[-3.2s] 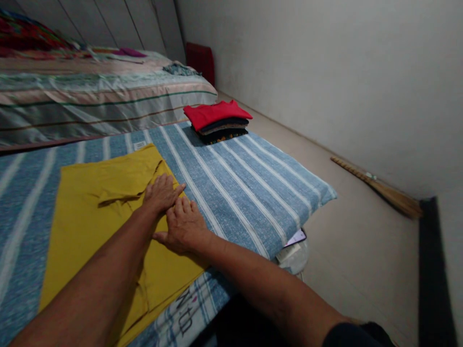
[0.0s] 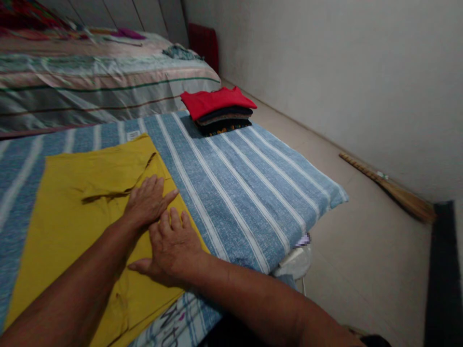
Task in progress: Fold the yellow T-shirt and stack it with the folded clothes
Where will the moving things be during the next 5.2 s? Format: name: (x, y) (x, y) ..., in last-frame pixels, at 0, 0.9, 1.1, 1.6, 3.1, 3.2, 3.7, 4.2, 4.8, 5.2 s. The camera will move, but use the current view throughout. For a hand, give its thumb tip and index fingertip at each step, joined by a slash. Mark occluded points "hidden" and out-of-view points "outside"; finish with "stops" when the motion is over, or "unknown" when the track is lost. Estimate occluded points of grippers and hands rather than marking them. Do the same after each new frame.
yellow T-shirt: (101, 227) (101, 227) (101, 227) (101, 227) (101, 227) (101, 227) (141, 241) (143, 239) (142, 236) (145, 236)
left hand: (173, 193)/(162, 181) (138, 206)/(116, 198) (131, 210)/(111, 203) (136, 212)/(123, 201) outside outside outside outside outside outside
right hand: (124, 268)/(155, 218) (128, 278)/(152, 235) (130, 280)/(153, 236) (132, 280)/(153, 237) (198, 301)/(189, 289) (205, 306)/(194, 299) (177, 323)/(178, 316) (181, 318)/(177, 316) (175, 318)/(173, 317) (190, 303)/(177, 309)

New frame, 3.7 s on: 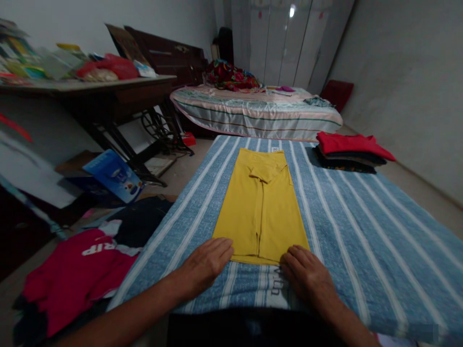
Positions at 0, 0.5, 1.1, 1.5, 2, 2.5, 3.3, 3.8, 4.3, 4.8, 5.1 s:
yellow T-shirt: (261, 204) (261, 204) (262, 202) (262, 203) (261, 201) (259, 199) (259, 199) (262, 210) (260, 203) (257, 199) (257, 195)
left hand: (218, 259)/(234, 256) (229, 249)/(232, 253) (230, 243)/(230, 250) (230, 252)/(235, 253) (232, 251)/(236, 255) (223, 249)/(239, 246) (228, 242)/(237, 245) (223, 253)/(234, 254) (225, 215)/(232, 220) (240, 165)/(243, 167) (238, 163)/(240, 165)
right hand: (286, 263)/(281, 261) (284, 264)/(280, 261) (280, 261)/(278, 259) (288, 262)/(280, 257) (291, 256)/(280, 246) (289, 251)/(278, 240) (289, 249)/(277, 243) unknown

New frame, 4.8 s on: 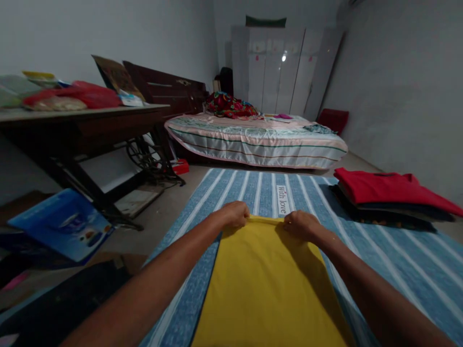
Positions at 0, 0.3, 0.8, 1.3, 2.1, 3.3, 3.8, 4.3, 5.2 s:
yellow T-shirt: (268, 280) (268, 270) (270, 266) (270, 262) (271, 271) (270, 261) (263, 264) (266, 233) (269, 230)
left hand: (241, 225)/(246, 226) (239, 221)/(241, 222) (240, 216)/(238, 215) (240, 212)/(238, 212) (236, 214)/(234, 208) (316, 283)/(330, 281) (297, 257)/(301, 257) (241, 208)/(255, 225) (238, 221)/(235, 215)
right hand: (289, 224)/(290, 228) (292, 221)/(294, 226) (294, 218)/(297, 220) (301, 217)/(300, 215) (301, 217)/(300, 213) (300, 327)/(283, 301) (309, 302)/(295, 305) (294, 221)/(284, 222) (293, 210)/(296, 210)

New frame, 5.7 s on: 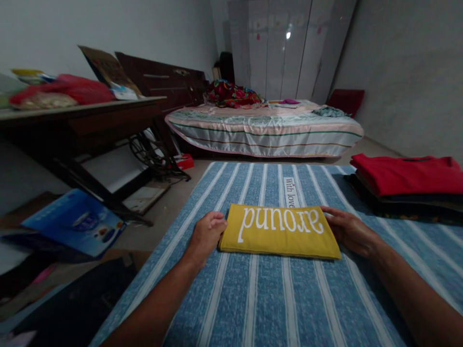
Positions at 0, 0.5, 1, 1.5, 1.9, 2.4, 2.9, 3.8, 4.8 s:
yellow T-shirt: (279, 230) (279, 230) (277, 228) (276, 228) (276, 227) (271, 230) (274, 231) (280, 238) outside
left hand: (230, 223)/(226, 219) (230, 241)/(225, 246) (228, 240)/(224, 245) (230, 240)/(224, 245) (226, 239)/(227, 230) (271, 227)/(266, 212) unknown
right hand: (323, 220)/(317, 210) (325, 231)/(322, 224) (327, 230)/(326, 224) (323, 219)/(325, 220) (321, 226)/(321, 218) (295, 231)/(295, 219) (301, 219)/(296, 206) (343, 257)/(346, 259) outside

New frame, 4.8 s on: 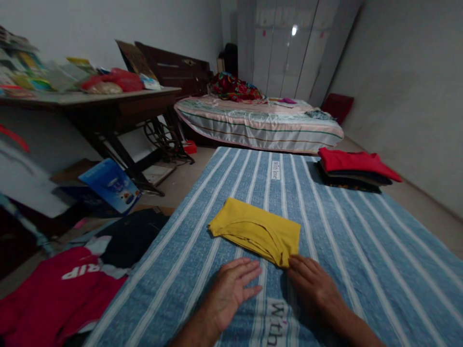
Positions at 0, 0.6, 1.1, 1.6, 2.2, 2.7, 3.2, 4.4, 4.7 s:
yellow T-shirt: (258, 231) (255, 234) (253, 244) (256, 247) (261, 240) (268, 252) (264, 254) (259, 256) (257, 256)
left hand: (250, 265)/(249, 261) (267, 263)/(270, 261) (283, 262)/(287, 259) (286, 261)/(291, 260) (282, 258)/(287, 260) (214, 261)/(213, 263) (229, 236)/(226, 230) (231, 232)/(227, 230) (232, 233)/(227, 232)
right hand: (300, 278)/(288, 272) (286, 234)/(280, 237) (217, 226)/(211, 227) (218, 227)/(217, 225) (227, 216)/(226, 216) (307, 207)/(307, 200) (300, 236)/(299, 231) (288, 246)/(288, 236) (289, 246)/(289, 236)

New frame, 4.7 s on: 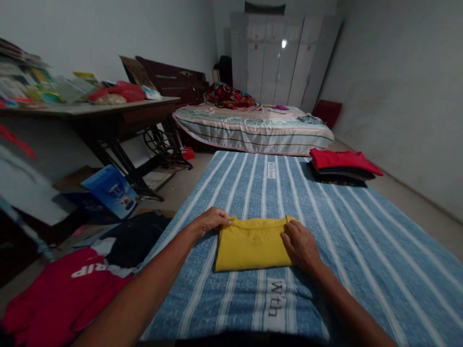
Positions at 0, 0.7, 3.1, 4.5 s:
yellow T-shirt: (256, 244) (258, 243) (312, 165) (344, 141)
left hand: (234, 223)/(229, 224) (228, 224)/(224, 221) (267, 173)/(262, 175) (309, 162)/(306, 162)
right hand: (285, 234)/(285, 227) (286, 234)/(286, 226) (336, 175)/(332, 177) (337, 157)/(341, 157)

